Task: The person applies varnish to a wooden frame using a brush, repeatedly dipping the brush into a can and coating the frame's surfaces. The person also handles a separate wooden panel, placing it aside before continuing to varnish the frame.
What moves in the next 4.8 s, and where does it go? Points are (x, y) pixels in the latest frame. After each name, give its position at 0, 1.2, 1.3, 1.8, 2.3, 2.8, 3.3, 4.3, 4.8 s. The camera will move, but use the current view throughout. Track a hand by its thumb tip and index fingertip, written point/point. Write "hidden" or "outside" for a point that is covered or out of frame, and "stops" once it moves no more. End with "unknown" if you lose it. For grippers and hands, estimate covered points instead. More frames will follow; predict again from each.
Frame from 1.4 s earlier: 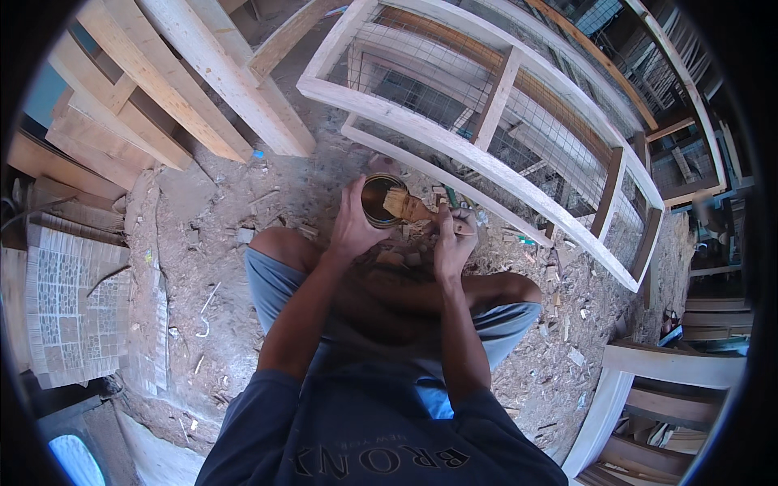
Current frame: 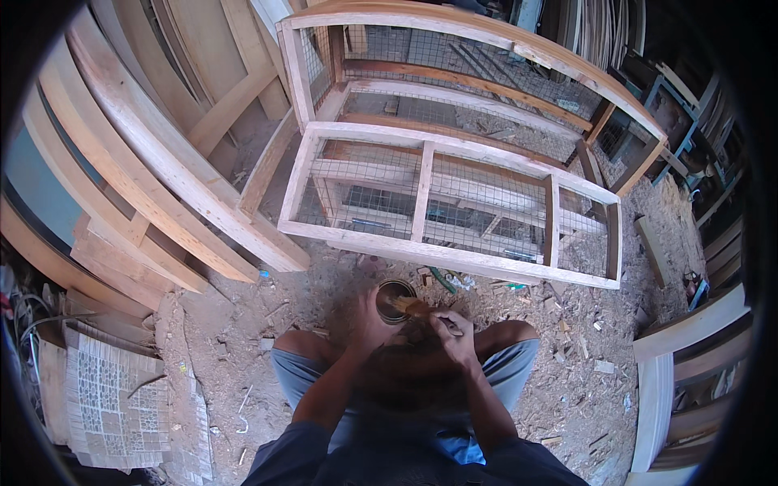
wooden-handled paintbrush: (421, 310) (357, 75) (352, 74) (351, 80) (346, 82) (359, 58) (355, 81) (342, 97) (357, 69)
left hand: (407, 322)/(378, 284) (412, 328)/(382, 286) (407, 324)/(379, 286) (393, 316)/(383, 285) (388, 313)/(378, 286) (363, 311)/(360, 289) (294, 305)/(297, 288) (305, 317)/(307, 301) (306, 316)/(309, 301)
right hand: (435, 320)/(436, 316) (375, 88)/(367, 78) (366, 86)/(360, 77) (363, 90)/(358, 83) (359, 98)/(356, 92) (368, 66)/(368, 62) (361, 75)/(359, 72) (352, 79)/(352, 84) (363, 71)/(366, 67)

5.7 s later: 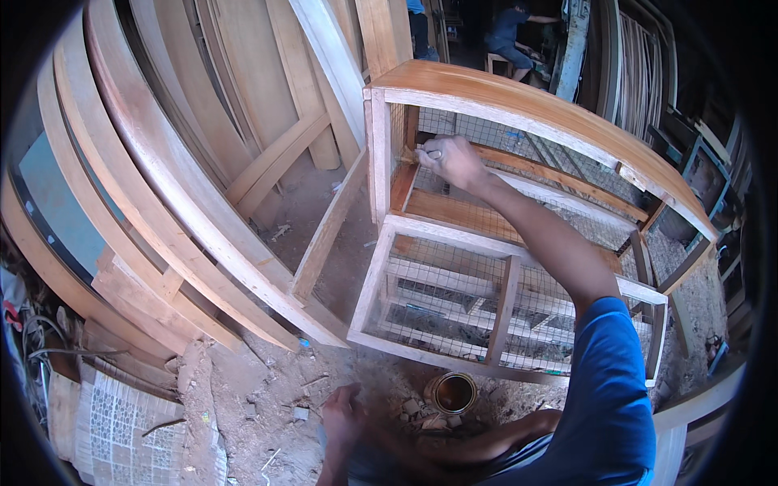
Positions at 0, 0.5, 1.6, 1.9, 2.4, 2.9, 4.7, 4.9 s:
wooden-handled paintbrush: (416, 154) (442, 150) (518, 165) (424, 137) (429, 145) (444, 156) (433, 179) (431, 163)
left hand: (354, 400)/(357, 388) (355, 399)/(357, 387) (339, 330)/(335, 296) (343, 334)/(342, 298) (349, 333)/(355, 305) (349, 330)/(359, 307) (352, 333)/(369, 317) (352, 328)/(366, 311)
right hand: (416, 149)/(429, 154) (443, 146)/(455, 155) (512, 163)/(526, 175) (416, 139)/(438, 146) (424, 146)/(440, 150) (432, 150)/(449, 154) (438, 188)/(444, 186) (431, 170)/(439, 171)

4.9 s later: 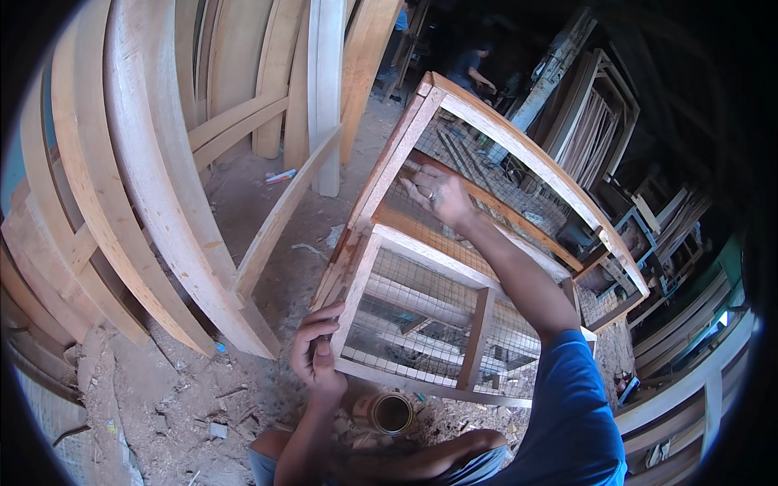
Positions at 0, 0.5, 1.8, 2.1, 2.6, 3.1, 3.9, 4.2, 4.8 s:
wooden-handled paintbrush: (410, 177) (425, 187) (459, 208) (509, 238) (409, 166) (519, 232) (527, 455) (430, 434) (396, 411)
left hand: (322, 346)/(332, 326) (321, 344)/(330, 326) (319, 347)/(328, 328) (317, 346)/(326, 327) (318, 345)/(325, 328) (311, 341)/(316, 324) (283, 336)/(287, 313) (304, 391)/(274, 368) (389, 430)/(353, 392)
right hand: (408, 185)/(415, 187) (430, 196)/(437, 199) (465, 234)/(468, 228) (507, 256)/(501, 249) (411, 178)/(417, 176) (530, 232)/(526, 236) (542, 474)/(563, 460) (437, 442)/(448, 435) (390, 412)/(398, 405)

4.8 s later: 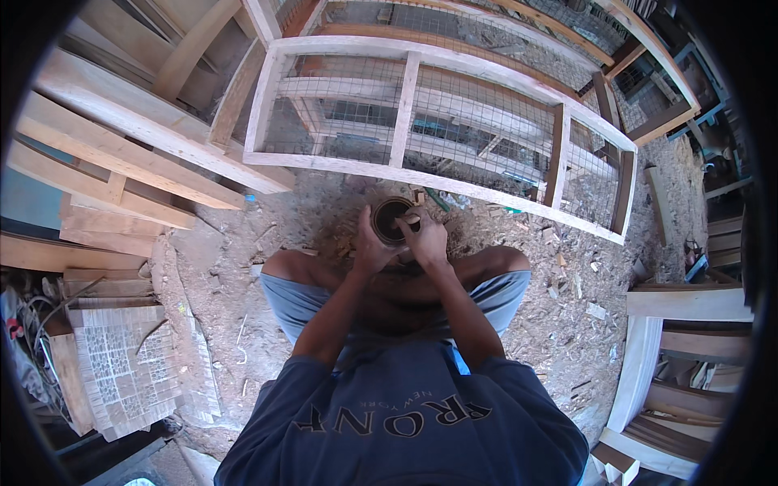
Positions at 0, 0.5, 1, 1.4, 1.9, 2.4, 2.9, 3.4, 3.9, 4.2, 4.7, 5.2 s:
wooden-handled paintbrush: (407, 221) (421, 239) (428, 241) (430, 235) (421, 225) (436, 228) (408, 241) (434, 234) (470, 234) (541, 265) (281, 2) outside
left hand: (408, 245)/(366, 207) (405, 246)/(368, 206) (410, 244)/(370, 205) (409, 243)/(370, 205) (410, 243)/(371, 205) (409, 243)/(371, 205) (404, 239)/(373, 200) (395, 240)/(362, 210) (395, 245)/(375, 224) (369, 245)/(356, 230) (313, 194)/(312, 185) (299, 149)/(297, 142)
right hand: (399, 222)/(408, 215) (427, 246)/(436, 241) (436, 252)/(446, 247) (440, 245)/(448, 241) (435, 219)/(443, 222) (451, 225)/(460, 232) (404, 252)/(407, 243) (434, 244)/(439, 241) (490, 253)/(488, 248) (559, 280)/(551, 272) (322, 64)/(307, 36) (294, 24)/(277, 12)

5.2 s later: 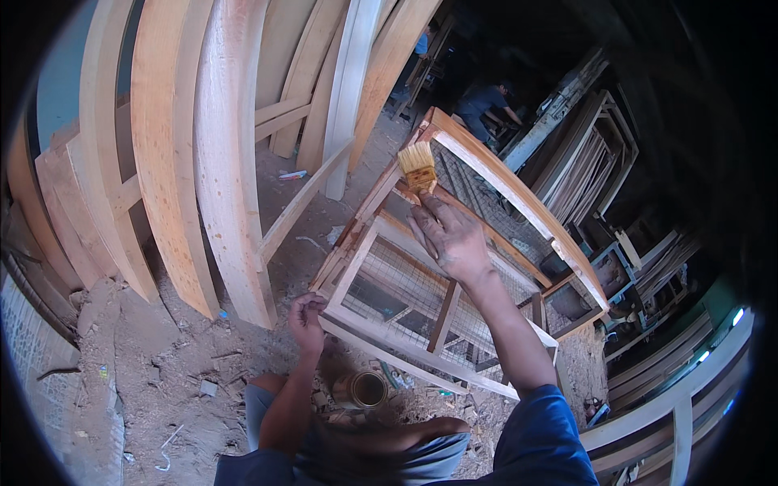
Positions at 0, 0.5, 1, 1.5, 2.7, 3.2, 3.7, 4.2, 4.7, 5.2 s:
wooden-handled paintbrush: (422, 181) (427, 164) (388, 198) (411, 170) (352, 202) (353, 200) (369, 200) (411, 158) (379, 199) (440, 131)
wood-framed wire mesh door panel: (447, 316) (453, 314) (452, 321) (455, 317) (466, 317) (466, 318) (471, 318) (463, 316) (458, 326) (456, 318)
left hand: (310, 301)/(313, 294) (327, 300)/(352, 288) (331, 301)/(357, 281) (332, 302)/(357, 281) (347, 303)/(365, 288) (347, 299)/(366, 285) (354, 303)/(366, 288) (343, 300)/(363, 283) (343, 299)/(361, 283) (332, 302)/(360, 285)
right hand: (416, 224)/(418, 209) (430, 171)/(436, 162) (381, 224)/(383, 216) (398, 203)/(398, 193) (349, 200)/(361, 182) (347, 205)/(359, 186) (362, 194)/(377, 177) (405, 153)/(428, 144) (369, 232)/(371, 223) (439, 147)/(450, 142)

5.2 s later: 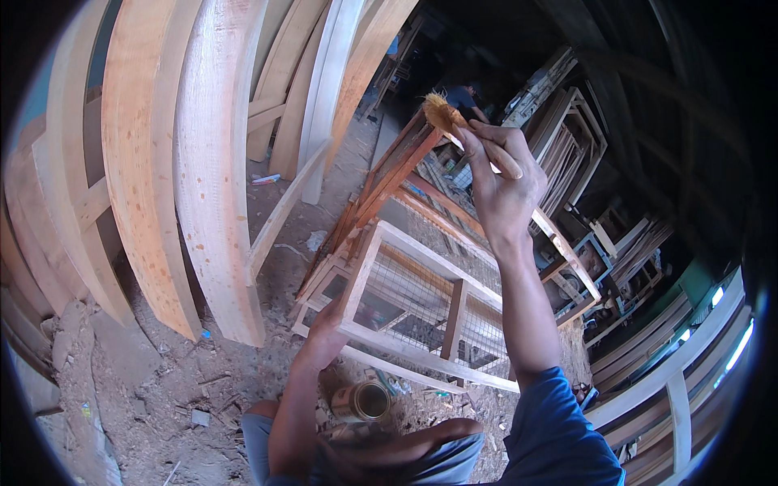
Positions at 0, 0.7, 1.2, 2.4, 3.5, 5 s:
wooden-handled paintbrush: (459, 126) (490, 156) (562, 248) (438, 116) (526, 220) (474, 157)
left hand: (335, 314)/(358, 293) (329, 314)/(353, 297) (319, 298)/(339, 294) (324, 285)/(319, 282) (325, 286)/(325, 289) (325, 285)/(326, 288)
right hand: (458, 143)/(469, 137) (499, 162)/(507, 176) (564, 260)/(569, 267) (417, 124)/(420, 121) (499, 228)/(511, 214) (452, 180)/(458, 163)

